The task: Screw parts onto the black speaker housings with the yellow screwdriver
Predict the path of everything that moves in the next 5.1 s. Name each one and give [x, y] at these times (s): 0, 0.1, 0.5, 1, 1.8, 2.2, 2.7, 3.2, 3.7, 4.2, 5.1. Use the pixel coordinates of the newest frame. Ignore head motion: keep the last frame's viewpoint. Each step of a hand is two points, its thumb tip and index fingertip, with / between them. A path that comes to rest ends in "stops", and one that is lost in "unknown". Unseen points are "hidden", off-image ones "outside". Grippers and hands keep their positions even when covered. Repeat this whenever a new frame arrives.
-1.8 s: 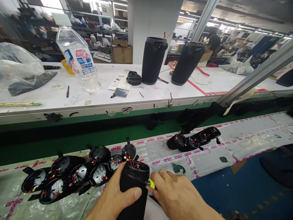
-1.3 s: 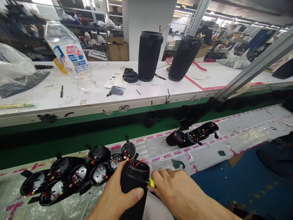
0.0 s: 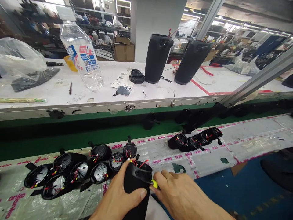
yellow and black hand tool: [155, 183] [155, 184] [160, 173] [157, 169] [154, 172] [159, 175] [151, 183] [149, 179] [147, 180] [151, 172] [151, 179]
black speaker housing: [137, 189] [137, 190] [137, 186] [139, 182] [134, 184] [134, 183] [134, 185] [133, 182] [132, 179] [133, 183] [135, 184]
left hand: [142, 187]/[134, 159] [143, 187]/[134, 160] [142, 179]/[136, 158] [130, 171]/[132, 159] [116, 178]/[118, 161] [132, 179]/[135, 157] [135, 181]/[135, 156] [138, 177]/[129, 155] [139, 176]/[128, 155] [132, 169]/[134, 154] [140, 178]/[135, 157]
right hand: [154, 185]/[156, 186] [155, 188]/[158, 189] [156, 174]/[155, 176] [146, 172]/[148, 160] [146, 177]/[146, 165] [153, 182]/[153, 171] [148, 186]/[154, 182] [147, 183]/[153, 181] [157, 186]/[155, 187] [148, 175]/[155, 172] [150, 182]/[155, 181]

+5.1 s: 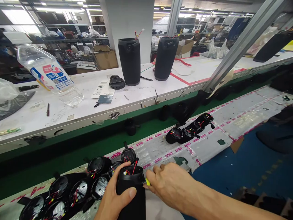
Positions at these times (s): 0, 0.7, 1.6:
yellow and black hand tool: [148, 182] [141, 183] [138, 184]
black speaker housing: [131, 193] [126, 189] [121, 183]
left hand: [134, 185]/[130, 164] [129, 178]/[119, 160] [127, 175]/[113, 160]
right hand: [148, 186]/[152, 183] [145, 188]/[141, 184] [142, 188]/[140, 186]

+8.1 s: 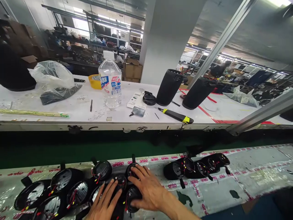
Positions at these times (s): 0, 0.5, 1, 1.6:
black speaker housing: [133, 199] [133, 199] [133, 199] [150, 199]
black speaker housing: [133, 171] [131, 175] [137, 169] [137, 187]
left hand: [117, 217]/[122, 190] [124, 189]/[124, 173] [126, 187]/[129, 176] [131, 178]/[131, 176]
right hand: [133, 205]/[129, 177] [135, 177]/[125, 170] [145, 176]/[137, 162] outside/[150, 188]

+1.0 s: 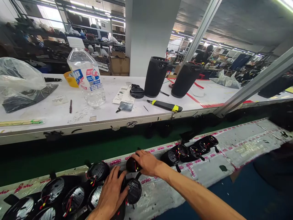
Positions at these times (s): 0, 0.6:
black speaker housing: [133, 191] [149, 190]
black speaker housing: [133, 164] [135, 182]
left hand: [124, 184]/[126, 173] [128, 174]/[128, 173]
right hand: [141, 170]/[132, 158] [159, 210]/[148, 180]

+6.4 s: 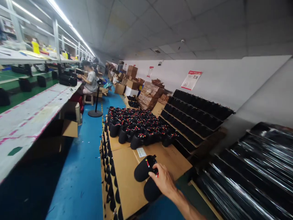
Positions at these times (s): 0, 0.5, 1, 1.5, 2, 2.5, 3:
black speaker housing: [152, 189] [173, 152] [172, 146] [172, 145] [172, 144] [172, 143] [179, 141]
black speaker housing: [144, 169] [168, 142] [167, 138] [168, 136] stops
black speaker housing: hidden hidden [160, 146] [163, 137] stops
right hand: [153, 173]/[153, 170] [169, 142]/[170, 141] [168, 138]/[169, 137] [169, 138]/[169, 137] [169, 138]/[169, 137] [170, 138]/[171, 134] [179, 135]/[181, 135]

